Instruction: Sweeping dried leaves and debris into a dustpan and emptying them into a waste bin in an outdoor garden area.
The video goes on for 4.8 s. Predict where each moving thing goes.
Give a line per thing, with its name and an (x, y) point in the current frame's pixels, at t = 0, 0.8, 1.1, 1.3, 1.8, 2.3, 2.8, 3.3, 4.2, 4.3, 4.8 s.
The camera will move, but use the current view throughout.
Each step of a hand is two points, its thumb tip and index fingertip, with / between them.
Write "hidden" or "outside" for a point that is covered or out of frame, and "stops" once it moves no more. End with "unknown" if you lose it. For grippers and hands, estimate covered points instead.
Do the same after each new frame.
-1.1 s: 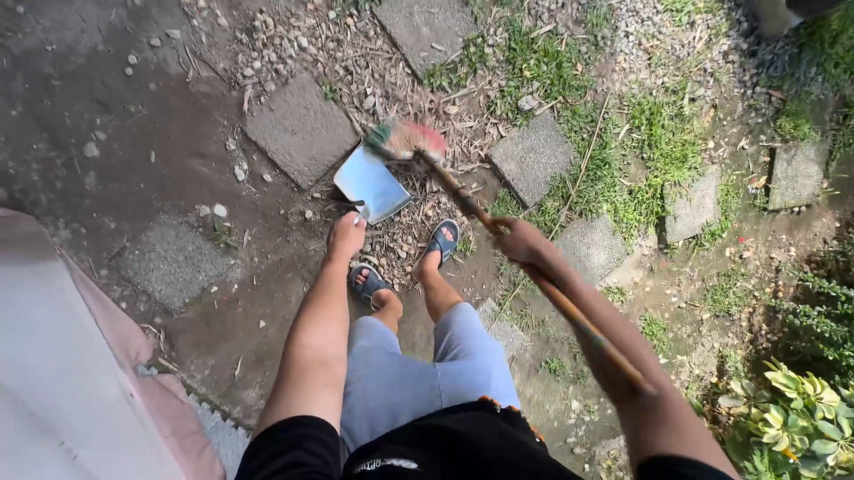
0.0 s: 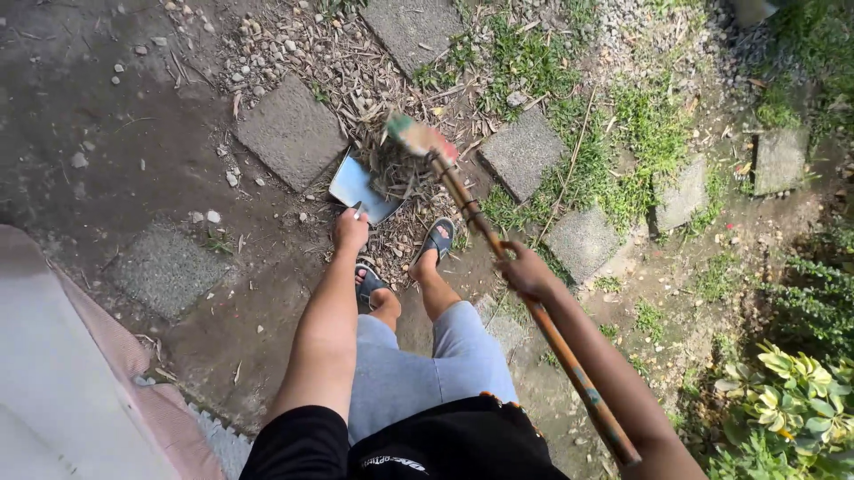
broom with red and green bristles: (483, 224) (476, 217) (439, 180) (471, 220) (439, 249) (481, 265) (668, 168) outside outside outside outside
metal dustpan with handle: (363, 189) (360, 200) (360, 200) (359, 198) (366, 201) (396, 185) (561, 22) outside outside outside outside
pile of dried leaves and debris: (396, 163) (375, 184) (371, 182) (370, 186) (378, 192) (400, 174) (554, 6) outside outside outside outside
left hand: (366, 213)/(360, 213) (359, 222)/(353, 226) (357, 221)/(354, 224) (357, 222)/(353, 224) (361, 224)/(354, 222) (389, 209)/(386, 213) (541, 60)/(529, 74) outside outside outside outside
right hand: (493, 263)/(497, 243) (490, 257)/(490, 234) (455, 203)/(443, 187) (492, 242)/(479, 226) (442, 270)/(446, 260) (498, 313)/(499, 283) (667, 213)/(673, 175) outside outside outside outside

